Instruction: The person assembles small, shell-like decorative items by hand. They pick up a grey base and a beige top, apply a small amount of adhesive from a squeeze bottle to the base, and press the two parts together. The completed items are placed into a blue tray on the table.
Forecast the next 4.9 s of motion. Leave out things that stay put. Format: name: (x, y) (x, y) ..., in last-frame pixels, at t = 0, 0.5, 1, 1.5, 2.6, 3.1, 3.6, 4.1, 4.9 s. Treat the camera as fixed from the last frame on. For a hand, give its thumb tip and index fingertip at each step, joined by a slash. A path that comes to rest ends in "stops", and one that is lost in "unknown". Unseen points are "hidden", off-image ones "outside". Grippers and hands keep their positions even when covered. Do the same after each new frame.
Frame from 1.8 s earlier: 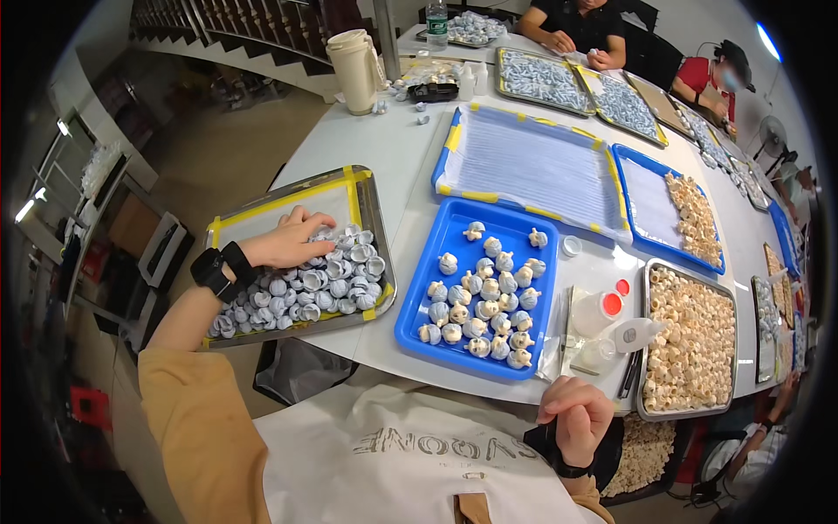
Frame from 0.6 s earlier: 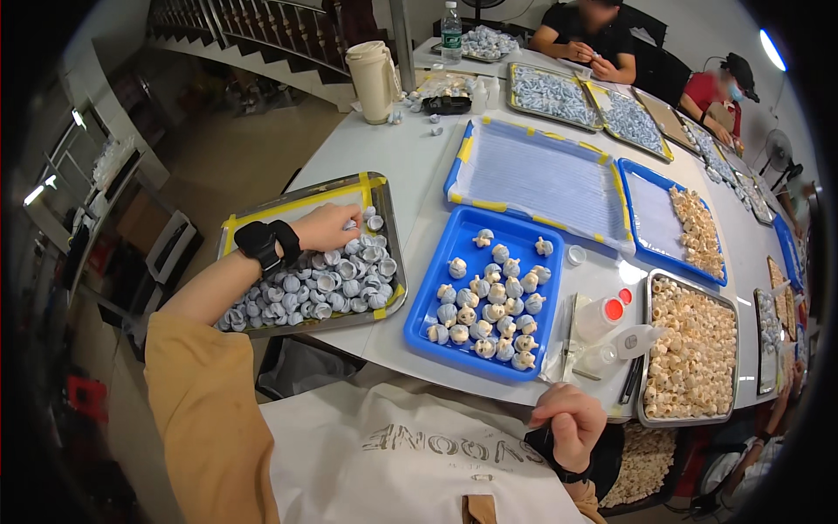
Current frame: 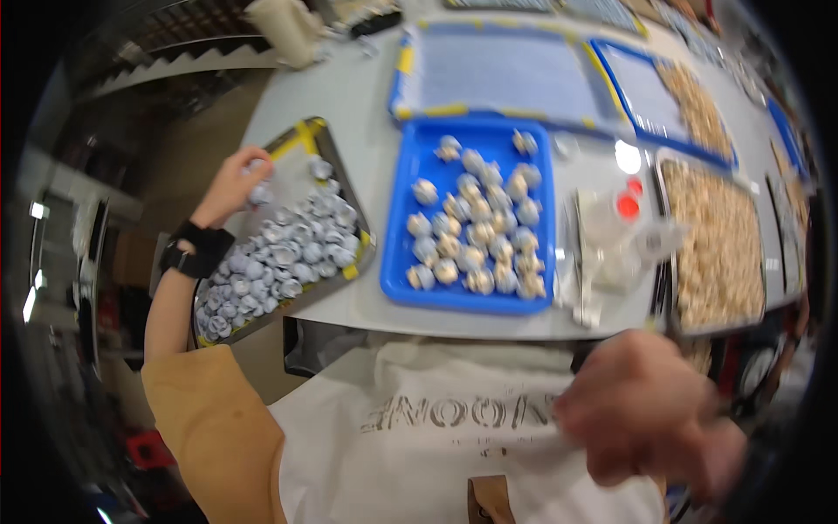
bunch of grey-blue shells: (259, 187) (270, 177) (214, 186) (374, 344) (456, 257) (420, 295) (438, 298) (488, 331) (481, 325)
beige doll head: hidden hidden hidden hidden hidden hidden (727, 297) (555, 342) (537, 347)
left hand: (269, 167)/(270, 168) (284, 162)/(282, 167) (222, 159)/(226, 161) (384, 330)/(403, 326) (445, 250)/(477, 246) (419, 259)/(449, 263) (440, 269)/(472, 258) (514, 359)/(528, 324) (505, 362)/(519, 308)
right hand: (565, 426)/(583, 418) (450, 462)/(435, 457) (635, 354)/(651, 369) unknown

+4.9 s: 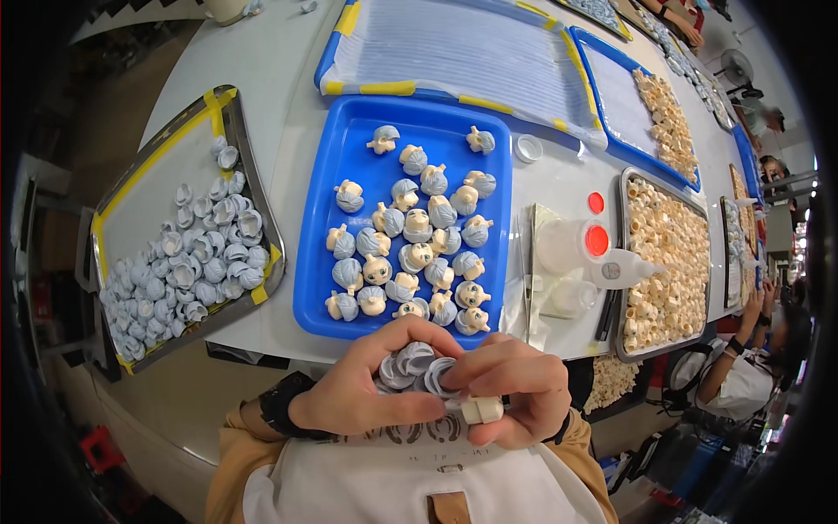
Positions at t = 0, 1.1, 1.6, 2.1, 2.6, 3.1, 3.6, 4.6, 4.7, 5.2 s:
bunch of grey-blue shells: (414, 369) (412, 388) (418, 390) (416, 389) (418, 392) (418, 384) (401, 379) (361, 352) (365, 350) (332, 346)
beige doll head: (482, 410) (469, 411) (620, 318) (593, 297) (593, 305) (478, 399) (443, 372) (472, 335) (471, 334) (462, 316)
left hand: (443, 411)/(456, 347) (432, 431)/(440, 371) (434, 429)/(443, 373) (429, 429)/(440, 374) (428, 433)/(439, 375) (447, 422)/(452, 365) (421, 374)/(449, 352) (380, 373)/(401, 320) (383, 371)/(403, 318) (328, 363)/(349, 304)
right hand: (460, 454)/(469, 387) (442, 443)/(452, 393) (620, 329)/(632, 304) (596, 307)/(602, 286) (595, 321)/(607, 302) (484, 403)/(491, 379) (432, 401)/(457, 339) (473, 357)/(477, 310) (474, 354)/(482, 317) (483, 373)/(488, 327)

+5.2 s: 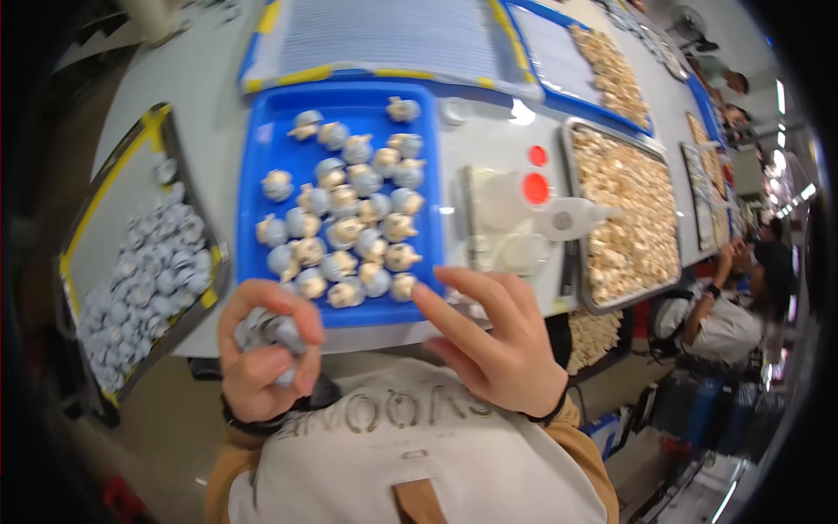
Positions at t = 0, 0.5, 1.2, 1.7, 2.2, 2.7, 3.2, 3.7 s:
bunch of grey-blue shells: (272, 335) (336, 339) (353, 348) (354, 346) (357, 355) (359, 351) (351, 350) (341, 340)
beige doll head: hidden (608, 251) (406, 365) (407, 350) (415, 358) (417, 351) (413, 352) (561, 254)
left hand: (271, 354)/(282, 291) (341, 356)/(371, 303) (373, 353)/(396, 318) (380, 357)/(401, 323) (390, 381)/(414, 329) (399, 384)/(404, 327) (389, 380)/(398, 329) (345, 347)/(372, 310)
right hand: (439, 345)/(430, 295) (609, 264)/(617, 246) (414, 376)/(401, 332) (406, 374)/(394, 343) (390, 403)/(428, 352) (394, 397)/(417, 333) (428, 360)/(420, 333) (561, 269)/(574, 244)

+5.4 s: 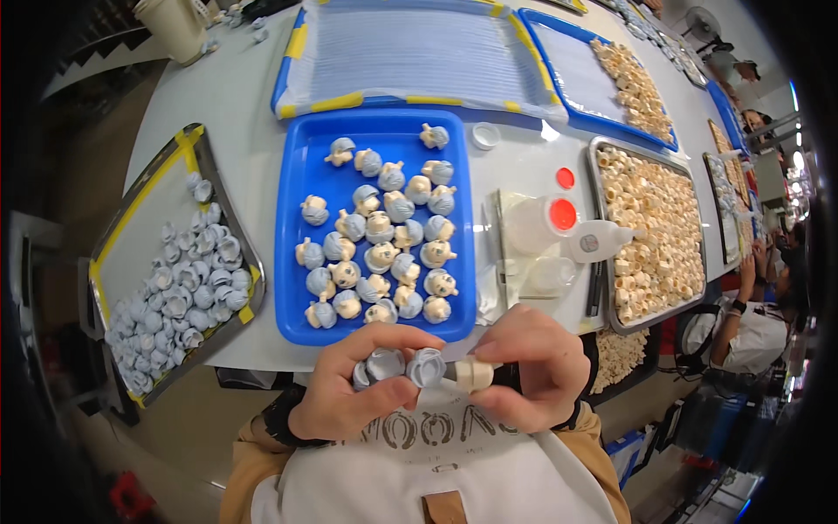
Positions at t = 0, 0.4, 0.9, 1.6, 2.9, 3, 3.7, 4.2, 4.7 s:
bunch of grey-blue shells: (393, 368) (378, 371) (380, 371) (351, 369) (363, 363) (363, 363) (370, 370) stops
beige doll head: (473, 375) (435, 372) (431, 374) (449, 317) (440, 311) stops
left hand: (413, 390)/(429, 343) (413, 386)/(426, 347) (413, 376)/(417, 374) (352, 349)/(391, 315) (362, 371)/(384, 328) (363, 373)/(386, 329) (374, 379)/(394, 341) (381, 379)/(402, 344) (384, 379)/(407, 346)
right hand: (477, 386)/(493, 348) (440, 389)/(445, 354) (421, 386)/(433, 341) (468, 343)/(459, 313) (635, 288)/(641, 279) (637, 288)/(641, 276) (658, 234)/(673, 194) (640, 261)/(649, 245) (652, 240)/(658, 219)

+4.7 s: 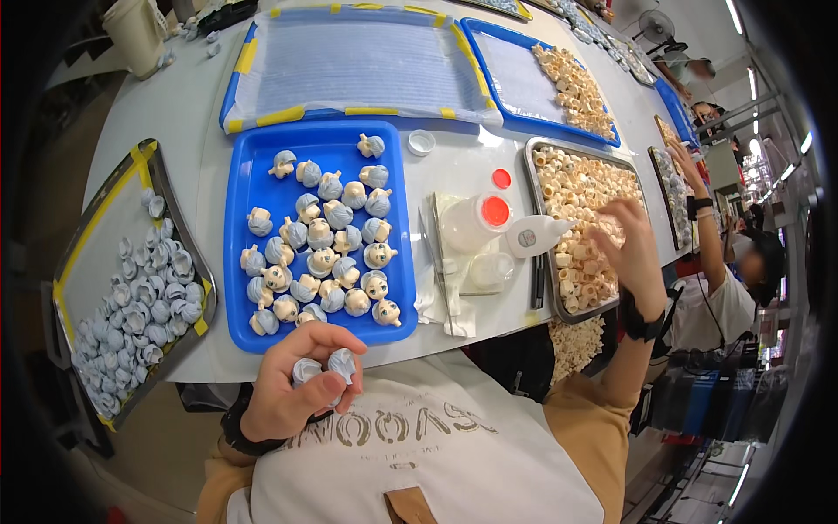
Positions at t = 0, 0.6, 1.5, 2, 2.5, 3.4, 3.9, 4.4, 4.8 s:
beige doll head: hidden hidden hidden hidden hidden hidden hidden (606, 248) (630, 249)
left hand: (334, 378)/(355, 348) (325, 375)/(345, 348) (319, 382)/(339, 354) (324, 380)/(344, 352) (317, 381)/(340, 350) (314, 383)/(338, 350) unknown
right hand: (597, 233)/(602, 212) (569, 178)/(568, 166) (580, 235)/(581, 224) (560, 231)/(553, 198) (557, 234)/(560, 220) (609, 248)/(619, 237) (592, 246)/(603, 231) (602, 259)/(605, 240) (628, 252)/(639, 231)

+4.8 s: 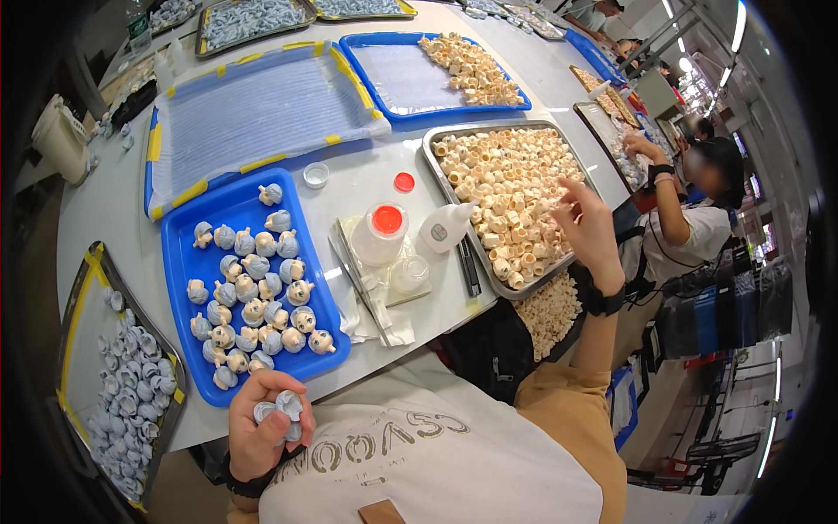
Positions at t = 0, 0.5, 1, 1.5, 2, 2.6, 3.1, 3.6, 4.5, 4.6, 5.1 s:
bunch of grey-blue shells: (279, 411) (306, 422) (300, 418) (297, 415) (301, 416) (297, 408) (288, 416) (284, 414) (277, 411) (283, 414) (307, 437)
beige doll head: (559, 206) (329, 395) (388, 363) (424, 265) (426, 269) (437, 275) (330, 404) (331, 361) (312, 335) stops
beige doll head: hidden hidden hidden hidden hidden hidden hidden hidden hidden (541, 242) (424, 365)
left hand: (279, 416)/(297, 389) (324, 434)/(339, 392) (326, 432)/(332, 384) (321, 429)/(327, 386) (317, 427)/(330, 389) (319, 423)/(320, 383) (331, 425)/(328, 384) (247, 401)/(268, 416) (288, 424)/(291, 390) (303, 426)/(296, 387) (340, 459)/(331, 380)
right hand: (559, 209)/(563, 185) (351, 402)/(332, 391) (406, 357)/(384, 340) (438, 273)/(426, 252) (439, 278)/(429, 258) (440, 289)/(443, 263) (355, 417)/(324, 393) (340, 377)/(322, 342) (517, 242)/(529, 223) (524, 237)/(538, 227) (440, 365)/(417, 349)

